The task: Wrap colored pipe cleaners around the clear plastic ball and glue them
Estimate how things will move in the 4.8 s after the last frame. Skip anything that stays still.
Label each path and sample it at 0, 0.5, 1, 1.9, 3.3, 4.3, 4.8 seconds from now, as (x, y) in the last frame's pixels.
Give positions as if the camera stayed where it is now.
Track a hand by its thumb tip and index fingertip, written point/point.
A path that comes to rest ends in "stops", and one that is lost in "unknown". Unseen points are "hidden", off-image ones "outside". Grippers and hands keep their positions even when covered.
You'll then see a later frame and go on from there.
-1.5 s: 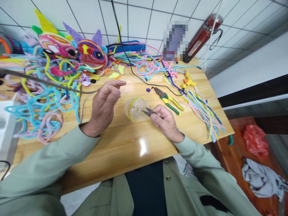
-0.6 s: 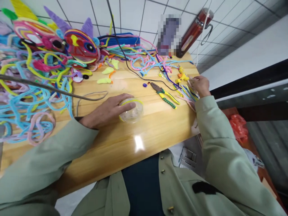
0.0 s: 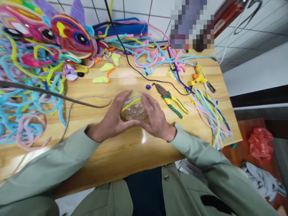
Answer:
clear plastic ball with yellow band: (134, 107) (132, 105) (130, 105) (128, 105) (127, 108) (131, 111) (128, 111)
pale pink pipe cleaner: hidden hidden hidden hidden hidden (206, 117) (214, 110)
left hand: (138, 124)/(131, 92) (137, 119)/(125, 85) (137, 121)/(126, 84) (130, 115)/(122, 86) (130, 117)/(125, 87) (134, 117)/(130, 92) (135, 118)/(131, 96)
right hand: (133, 123)/(138, 95) (133, 116)/(138, 92) (134, 115)/(137, 90) (206, 81)/(205, 79) (212, 96)/(210, 96) (198, 84)/(197, 93) (223, 66)/(230, 75)

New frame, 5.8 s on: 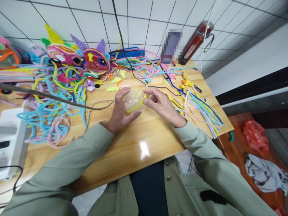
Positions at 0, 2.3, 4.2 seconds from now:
left hand: (140, 114)/(129, 90) (126, 96)/(129, 90) (137, 109)/(133, 88)
right hand: (139, 99)/(142, 94) (144, 97)/(140, 94) (143, 105)/(141, 91)

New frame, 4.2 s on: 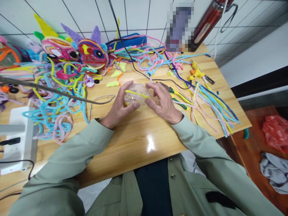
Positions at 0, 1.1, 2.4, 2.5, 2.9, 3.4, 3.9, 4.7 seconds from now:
clear plastic ball with yellow band: (137, 97) (138, 98) (142, 100) (140, 100) (138, 99) (139, 102) (139, 102) (136, 101)
pale pink pipe cleaner: hidden hidden hidden hidden (198, 142) (189, 166) (155, 127) (160, 125)
left hand: (138, 106)/(133, 82) (143, 108)/(133, 86) (148, 109)/(141, 90) (148, 110)/(141, 89) (148, 112)/(139, 89) (147, 114)/(140, 91) (147, 111)/(139, 90) (145, 112)/(137, 88)

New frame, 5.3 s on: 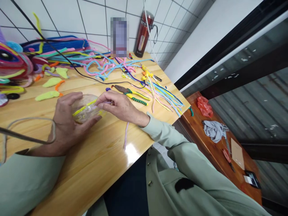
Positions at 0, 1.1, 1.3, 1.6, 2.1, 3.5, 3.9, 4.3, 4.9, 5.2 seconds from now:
clear plastic ball with yellow band: (86, 109) (90, 108) (90, 108) (82, 105) (87, 107) (86, 107) (87, 107) (96, 114) (109, 119) (106, 118)
pale pink pipe cleaner: (127, 127) (118, 123) (120, 120) (127, 112) stops
bunch of pastel pipe cleaners: (166, 97) (166, 97) (166, 97) (166, 97) (166, 97) (161, 97) (162, 93) (150, 56) (1, 96) (36, 100)
left hand: (99, 117)/(81, 92) (104, 117)/(86, 95) (105, 118)/(83, 95) (96, 111)/(74, 92) (99, 113)/(80, 92) (95, 111)/(79, 91) (96, 110)/(80, 92) (108, 122)/(91, 99) (117, 135)/(110, 108) (114, 130)/(106, 106)
right hand: (95, 108)/(95, 106) (91, 101)/(98, 103) (100, 94)/(106, 98) (136, 78)/(137, 81) (157, 74)/(154, 73) (154, 98)/(157, 94) (159, 93)/(160, 94) (146, 59)/(147, 63) (14, 96)/(11, 86) (82, 67)/(89, 64)

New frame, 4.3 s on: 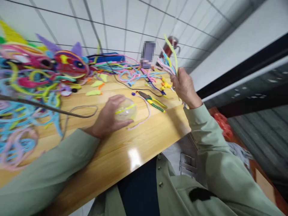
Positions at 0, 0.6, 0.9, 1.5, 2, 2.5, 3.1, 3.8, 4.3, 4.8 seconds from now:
clear plastic ball with yellow band: (126, 111) (128, 118) (127, 116) (132, 122) (125, 111) (125, 108) (130, 120) (125, 109) stops
pale pink pipe cleaner: (149, 113) (149, 113) (149, 113) (149, 113) (149, 113) (149, 113) (117, 98) hidden hidden hidden
bunch of pastel pipe cleaners: (175, 72) (71, 89) (87, 95) (73, 93) (81, 92) stops
left hand: (131, 120)/(126, 100) (136, 132)/(136, 108) (135, 128)/(133, 106) (139, 135)/(141, 114) (131, 120)/(128, 102) (129, 116)/(122, 97) (139, 136)/(137, 112) (128, 116)/(124, 98) stops
right hand: (170, 74)/(169, 76) (77, 91)/(76, 84) (122, 75)/(124, 73) (96, 93)/(95, 91) (148, 75)/(148, 73) (150, 102)/(152, 102) (97, 78)/(97, 78) (131, 97)/(128, 95) (165, 84)/(166, 90) (169, 81)/(169, 86)

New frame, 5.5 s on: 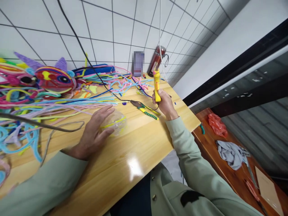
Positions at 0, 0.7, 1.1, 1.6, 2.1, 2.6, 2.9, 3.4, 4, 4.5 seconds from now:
clear plastic ball with yellow band: (114, 123) (107, 128) stops
yellow hot glue gun: (157, 85) (127, 105) (127, 107) (132, 105) (131, 107) (131, 108) (130, 108) (145, 97) (162, 89) (156, 89)
small bright pink pipe cleaner scrap: hidden (109, 108) (109, 107) (115, 100) (120, 102) (120, 103) (119, 103) (110, 101) hidden hidden
left hand: (114, 125)/(115, 110) (112, 112)/(110, 113) (107, 111)/(108, 113) (111, 105)/(112, 108) (115, 105)/(117, 108) (118, 107)/(119, 107) (115, 107)/(118, 110) (108, 103)/(108, 107) (132, 82)/(132, 74) (122, 102)/(121, 106)
right hand: (158, 86)/(156, 94) (130, 111)/(133, 112) (131, 109)/(131, 113) (137, 108)/(133, 115) (135, 109)/(132, 116) (133, 110)/(132, 117) (133, 111)/(132, 117) (148, 102)/(143, 107) (165, 93)/(159, 98) (155, 91)/(153, 99)

